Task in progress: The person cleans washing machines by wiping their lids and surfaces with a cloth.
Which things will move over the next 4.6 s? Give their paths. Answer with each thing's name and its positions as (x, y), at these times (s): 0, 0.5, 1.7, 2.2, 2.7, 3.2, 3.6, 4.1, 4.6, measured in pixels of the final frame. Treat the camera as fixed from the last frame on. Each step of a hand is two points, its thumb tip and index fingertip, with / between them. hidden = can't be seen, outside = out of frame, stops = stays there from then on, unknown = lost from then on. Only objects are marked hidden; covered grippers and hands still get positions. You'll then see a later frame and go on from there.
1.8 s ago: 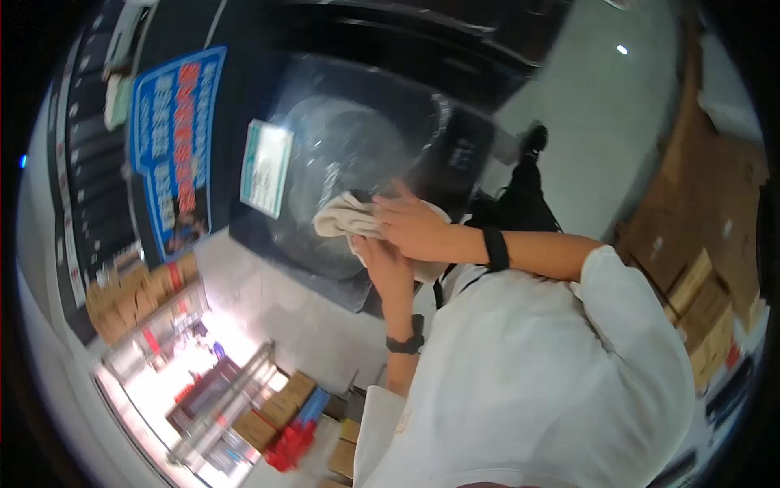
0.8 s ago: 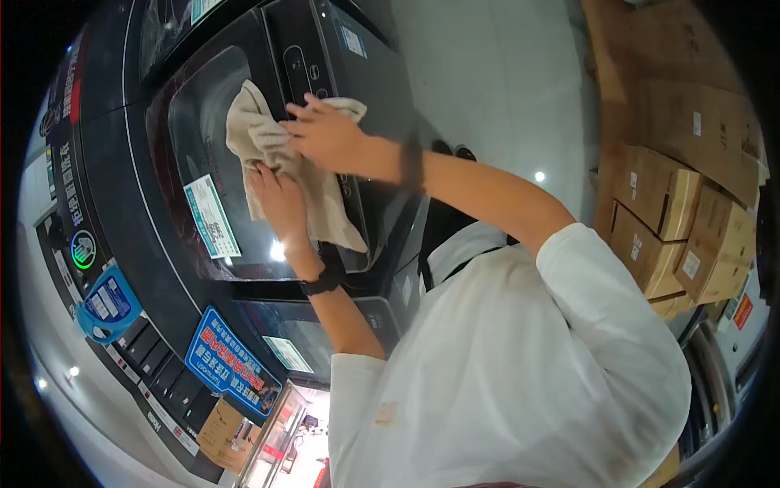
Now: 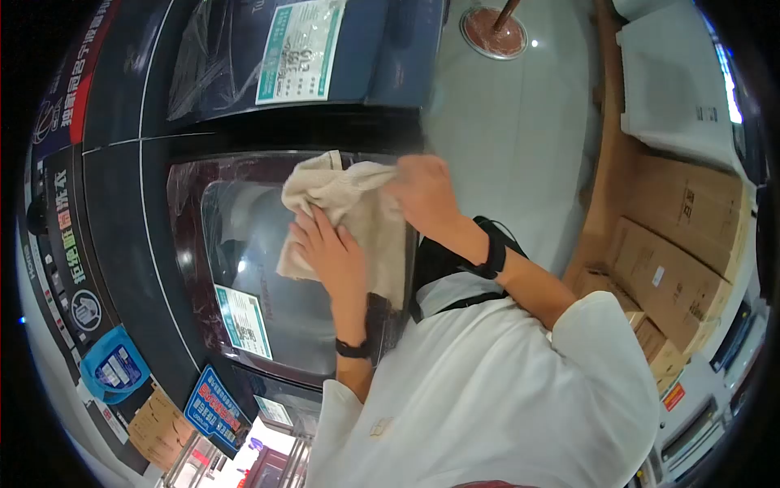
beige cleaning cloth: (347, 213) (399, 59) outside outside (361, 7) (329, 3) (356, 2) (366, 14) outside
left hand: (342, 228)/(313, 204) (405, 83)/(370, 56) outside outside (341, 17)/(307, 18) (303, 4)/(276, 10) (345, 12)/(310, 11) (355, 22)/(324, 13) (472, 31)/outside
right hand: (397, 193)/(391, 185) (439, 44)/(426, 36) outside outside outside outside outside outside (509, 21)/(499, 10)

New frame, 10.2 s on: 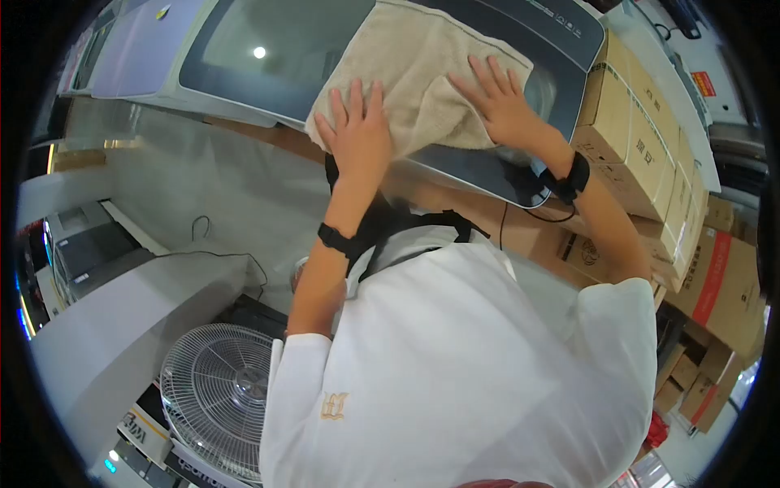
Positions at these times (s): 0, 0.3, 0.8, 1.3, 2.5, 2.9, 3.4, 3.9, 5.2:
beige cleaning cloth: (414, 79) (392, 58) (343, 50) (344, 72) (396, 126) (484, 119) (395, 112) (466, 126) (254, 64)
left hand: (382, 113)/(377, 83) (358, 82)/(353, 55) (312, 71)/(307, 48) (311, 77)/(296, 53) (376, 120)/(358, 87) (459, 118)/(451, 81) (346, 121)/(336, 92) (437, 147)/(434, 112) (221, 71)/(219, 53)
right hand: (478, 107)/(452, 80) (437, 65)/(418, 34) (395, 55)/(371, 34) (373, 72)/(351, 50) (424, 155)/(393, 123) (505, 137)/(503, 107) (409, 156)/(397, 120) (484, 174)/(482, 141) (242, 117)/(237, 92)

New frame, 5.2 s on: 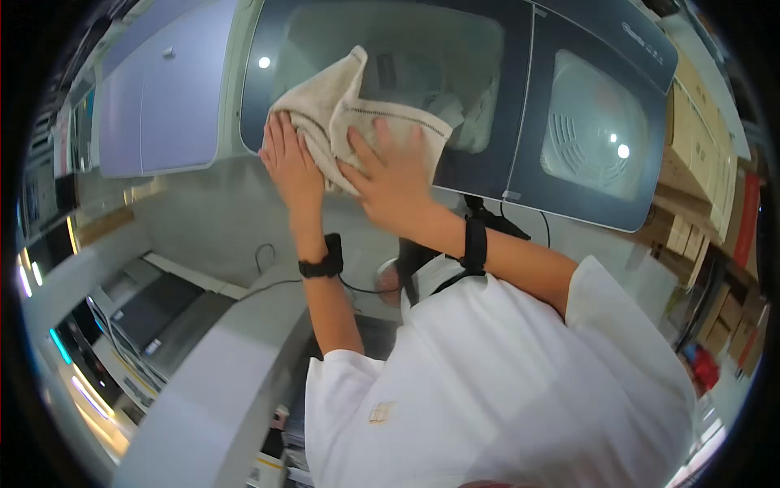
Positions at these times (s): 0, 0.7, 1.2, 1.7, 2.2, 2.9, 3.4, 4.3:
beige cleaning cloth: (347, 122) (468, 146) (522, 136) (556, 149) (582, 114) (580, 79) (571, 57) (448, 45)
left hand: (299, 136)/(283, 110) (411, 158)/(411, 108) (489, 125)/(500, 70) (523, 127)/(538, 77) (581, 71)/(578, 31) (558, 55)/(568, 24) outside (388, 20)/outside
right hand: (360, 194)/(343, 165) (485, 206)/(500, 170) (550, 154)/(569, 125) (580, 182)/(601, 156) (612, 119)/(621, 96) (613, 67)/(622, 42) (566, 18)/outside (497, 26)/outside

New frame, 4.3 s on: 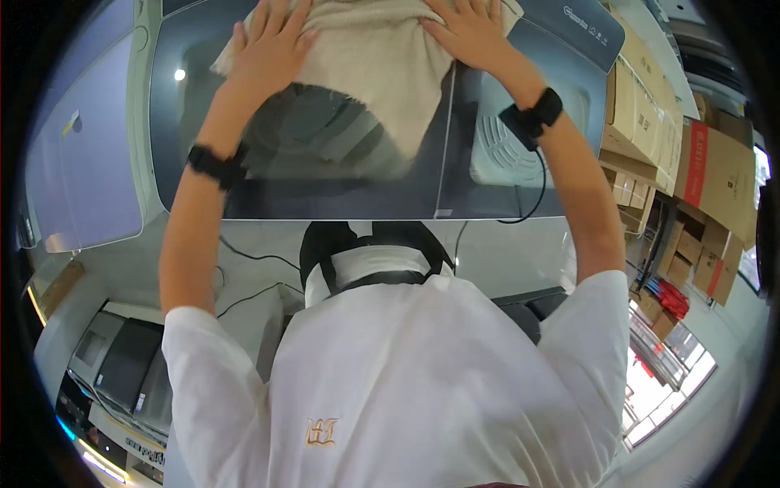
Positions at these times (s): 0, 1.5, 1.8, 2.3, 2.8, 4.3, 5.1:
beige cleaning cloth: (372, 55) (235, 184) (230, 171) (292, 164) (356, 168) (328, 152) (181, 185)
left hand: (304, 35)/outside (214, 194)/(191, 162) (184, 157)/(162, 130) (251, 182)/(232, 143) (313, 188)/(306, 148) (299, 204)/(301, 180) (179, 255)/(182, 241)
right hand: (426, 28)/outside (283, 223)/(261, 195) (256, 169)/(235, 139) (344, 171)/(338, 135) (417, 189)/(427, 158) (354, 212)/(344, 181) (218, 223)/(198, 198)

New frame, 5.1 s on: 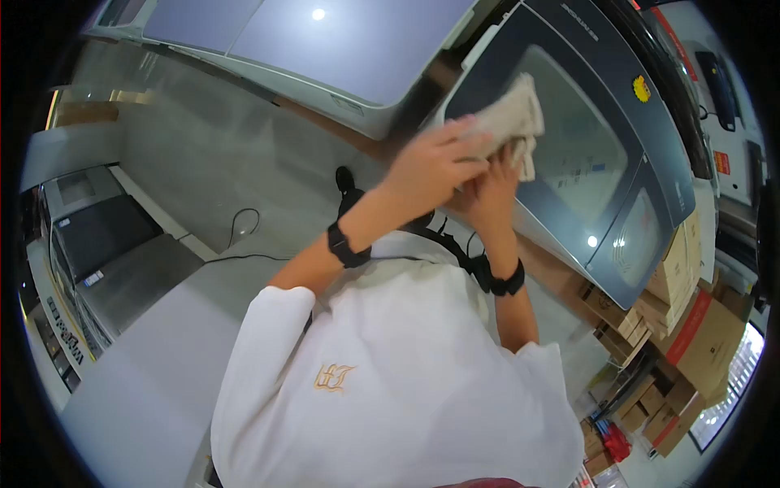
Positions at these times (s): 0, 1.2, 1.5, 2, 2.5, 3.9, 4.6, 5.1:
beige cleaning cloth: (506, 124) (352, 31) (363, 22) (367, 36) (269, 18) (260, 13) (240, 17) (241, 16)
left hand: (458, 166)/(484, 161) (312, 50)/(323, 16) (324, 37)/(330, 12) (328, 33)/(327, 39) outside/(231, 2) (250, 28)/outside (233, 31)/(241, 3) (239, 20)/outside
right hand: (465, 172)/(474, 140) (373, 59)/(365, 28) (378, 42)/(371, 17) (372, 52)/(369, 24) (286, 42)/(298, 13) (281, 21)/outside (249, 38)/(257, 11) (254, 28)/(260, 2)

